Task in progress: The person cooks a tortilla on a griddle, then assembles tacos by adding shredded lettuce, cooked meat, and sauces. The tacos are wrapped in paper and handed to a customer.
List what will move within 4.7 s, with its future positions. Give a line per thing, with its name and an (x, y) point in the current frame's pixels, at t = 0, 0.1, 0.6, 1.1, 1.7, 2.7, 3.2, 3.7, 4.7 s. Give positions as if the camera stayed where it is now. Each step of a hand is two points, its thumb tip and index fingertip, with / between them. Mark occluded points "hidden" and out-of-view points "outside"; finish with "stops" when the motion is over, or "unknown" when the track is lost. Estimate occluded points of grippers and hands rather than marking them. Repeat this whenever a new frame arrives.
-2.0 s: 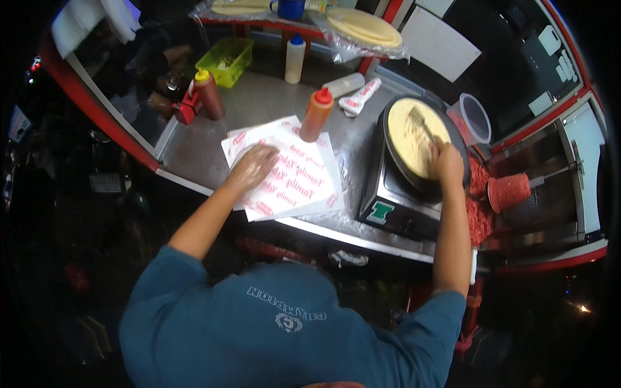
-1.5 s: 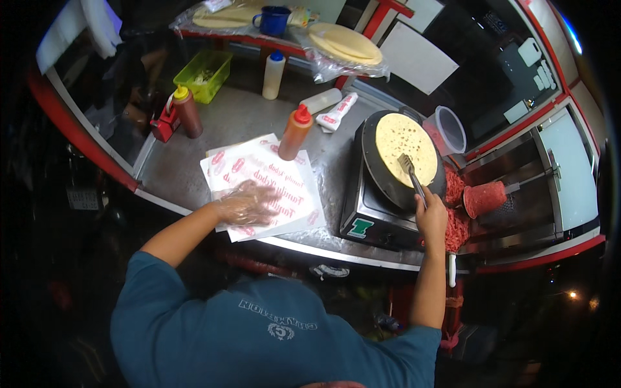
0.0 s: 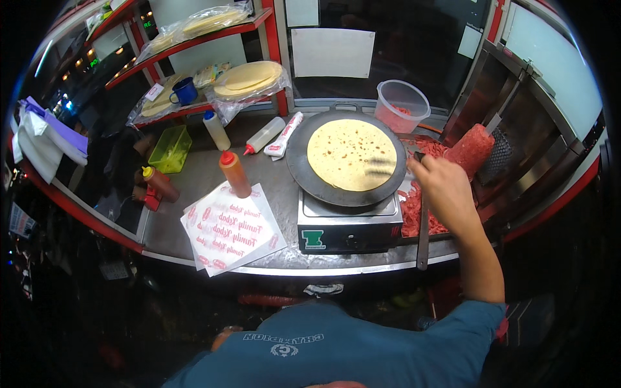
metal tongs: (400, 167) (390, 185) (401, 132) (374, 94) (417, 120) (343, 118) (280, 242) (286, 241) (323, 270)
large toasted tortilla: (351, 154) (351, 154) (342, 140) (348, 97) (390, 133) (300, 120) (235, 228) stops
printed wrapping paper: (228, 229) (228, 229) (228, 229) (228, 229) (228, 229) (240, 232) (235, 228) stops
orange sauce bottle with red cap: (235, 175) (235, 175) (235, 175) (235, 175) (235, 175) (235, 175) (235, 175) (240, 154) (224, 153)
left hand: (238, 325)/(238, 327) (240, 328)/(239, 330) (245, 300)/(248, 301) (239, 310)/(245, 313) (221, 294)/(227, 297) (232, 226)/(238, 210) (191, 198)/(212, 201) (258, 158)/(247, 139) (252, 83)/(258, 73)
right hand: (421, 180)/(414, 162) (411, 198)/(402, 180) (416, 146)/(412, 142) (393, 108)/(387, 99) (427, 128)/(427, 124) (360, 142)/(364, 135) (286, 255)/(285, 259) (291, 255)/(292, 256) (319, 288)/(326, 274)

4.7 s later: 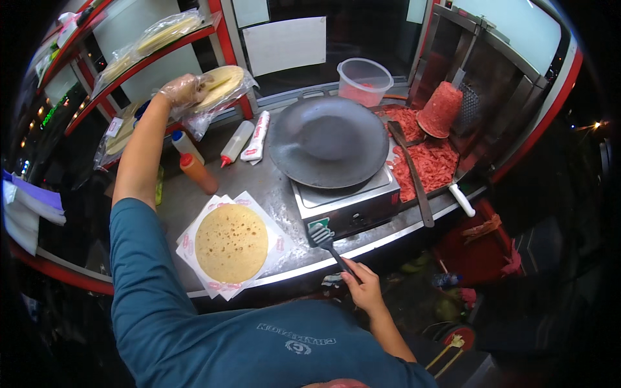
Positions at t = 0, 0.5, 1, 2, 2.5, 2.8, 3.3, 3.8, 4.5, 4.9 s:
metal tongs: (336, 255) (369, 120) (350, 156) (307, 259) (288, 259) (308, 252) (291, 231) (263, 242) (250, 231) (239, 257)
small pale tortilla: (215, 83) (318, 133) (331, 138) stops
green plastic container: (159, 184) (159, 184) (159, 184) (159, 184) (159, 184) (159, 184) (159, 184) (159, 184) (145, 181) (132, 187)
handful of shredded lettuce: hidden hidden hidden hidden hidden (156, 187) (186, 201) (226, 241) stops
left hand: (209, 91)/(212, 80) (316, 149)/(321, 125) (148, 260)/(139, 260) (156, 183)/(159, 177) (164, 194)/(166, 191) (163, 194)/(164, 189) (191, 214)/(192, 204) (210, 254)/(210, 228) (154, 186)/(149, 182) (133, 199)/(127, 200)
right hand: (338, 274)/(340, 258) (381, 145)/(383, 129) (366, 179)/(362, 159) (304, 285)/(310, 270) (285, 280)/(290, 263) (304, 278)/(308, 264) (296, 252)/(296, 243) (277, 256)/(277, 239) (257, 256)/(259, 240) (247, 267)/(245, 243)

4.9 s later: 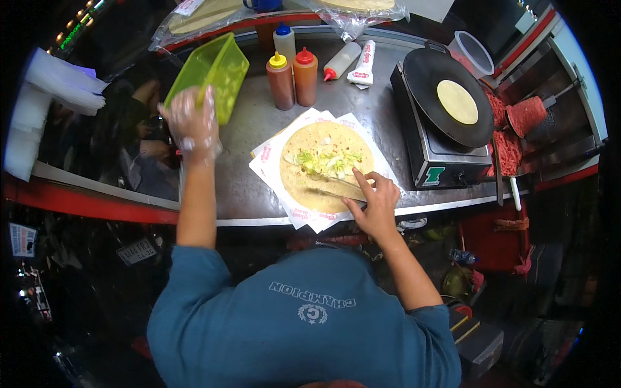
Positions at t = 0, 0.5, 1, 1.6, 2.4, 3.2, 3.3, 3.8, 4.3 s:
metal tongs: (336, 187) (367, 197) (405, 210) hidden hidden hidden hidden hidden (346, 191)
green plastic container: (208, 80) (403, 169) (444, 244) (431, 232) (462, 259) (447, 249) (449, 249) (454, 208) (226, 104)
red plastic bowl: hidden (462, 317) (462, 317) (449, 325) (497, 275) (462, 317) (465, 316) stops
pile of chopped lettuce: hidden hidden (476, 317) (449, 324) (478, 280) (466, 265) (472, 267) (514, 226) (236, 114)
left hand: (210, 94)/(198, 94) (358, 259)/(380, 250) (444, 234)/(433, 225) (434, 222)/(427, 211) (470, 254)/(463, 226) (446, 240)/(444, 219) (448, 239)/(446, 223) (437, 205)/(436, 185) (209, 104)/(215, 103)
right hand: (346, 200)/(355, 173) (401, 213)/(425, 177) (468, 268)/(464, 257) (440, 319)/(433, 319) (473, 290)/(473, 297) (450, 305)/(446, 304) (454, 304)/(450, 304) (474, 226)/(476, 224) (365, 196)/(368, 180)

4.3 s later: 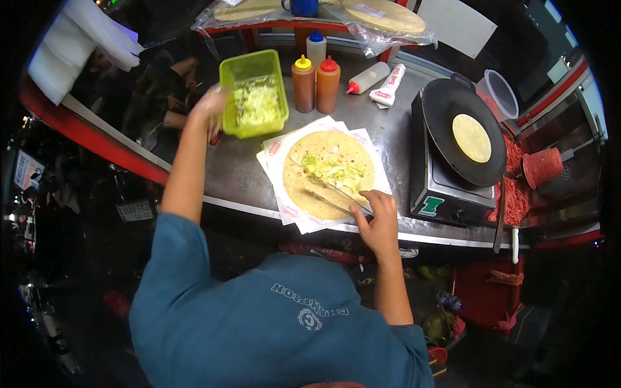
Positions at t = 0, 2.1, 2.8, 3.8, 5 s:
metal tongs: (338, 197) (378, 191) (520, 181) (495, 148) (336, 200)
green plastic container: (253, 93) (254, 60) stops
pile of chopped lettuce: (257, 103) (253, 66) stops
portion of red meat strips: hidden hidden hidden (475, 148) (318, 190)
left hand: (237, 89)/(244, 91) (304, 176)/(307, 160) (259, 86)/(253, 76) (354, 261)/(342, 255) (318, 209)/(296, 156)
right hand: (359, 210)/(366, 195) (384, 214)/(391, 201) (519, 191)/(513, 205) (486, 140)/(480, 151) (360, 212)/(362, 201)

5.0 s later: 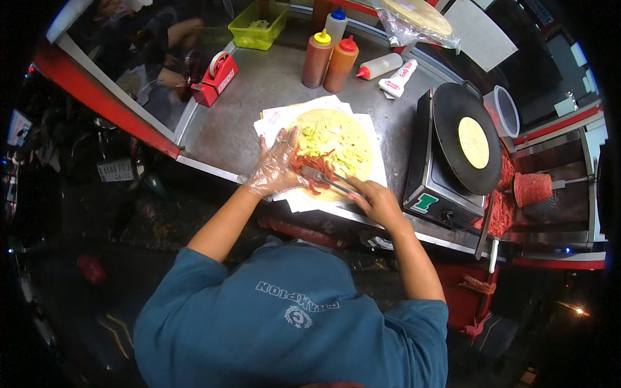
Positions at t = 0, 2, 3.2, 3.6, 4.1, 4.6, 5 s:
metal tongs: (333, 181) (357, 239) (491, 135) (422, 178) (486, 186) (487, 166) (514, 170)
left hand: (308, 188)/(293, 131) (272, 138)/(269, 127) (253, 177)/(248, 164) (283, 154)/(284, 146) (288, 155)/(286, 143) (361, 203)/(360, 183) (360, 257)/(362, 249)
right hand: (352, 197)/(355, 186) (382, 257)/(382, 242) (496, 163)/(499, 150) (417, 205)/(427, 189) (484, 191)/(488, 187) (483, 177)/(485, 177) (512, 182)/(514, 174)

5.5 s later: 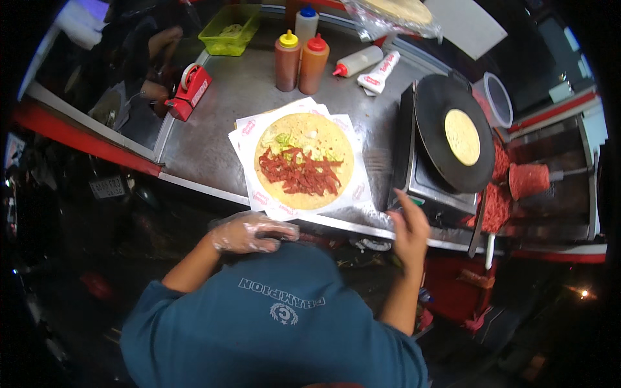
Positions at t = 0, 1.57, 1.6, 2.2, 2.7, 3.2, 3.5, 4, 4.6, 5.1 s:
orange sauce bottle with red cap: (313, 66) (313, 66) (313, 66) (319, 64) (349, 126) (343, 129) (376, 153) (404, 169) (238, 118) (218, 84)
dark sauce bottle with yellow cap: (286, 61) (382, 164) (384, 169) (246, 65) stops
clear squeeze bottle with red cap: (359, 61) (359, 61) (359, 61) (359, 61) (359, 61) (359, 61) (359, 61) (359, 61) (359, 61) (340, 57)
left hand: (277, 251)/(293, 234) (284, 216)/(301, 217) (286, 206)/(303, 213) (263, 62)/(232, 40) (247, 253)/(271, 218) (234, 240)/(247, 224) (260, 249)/(277, 235) (313, 242)/(325, 228) (248, 114)/(233, 82) (221, 116)/(188, 85)
right hand: (393, 213)/(399, 194) (371, 146)/(381, 143) (380, 153)/(390, 150) (302, 77)/(330, 60) (340, 120)/(369, 113) (333, 124)/(362, 112) (371, 144)/(394, 138) (398, 160)/(412, 155) (299, 135)/(307, 113) (334, 53)/(357, 53)

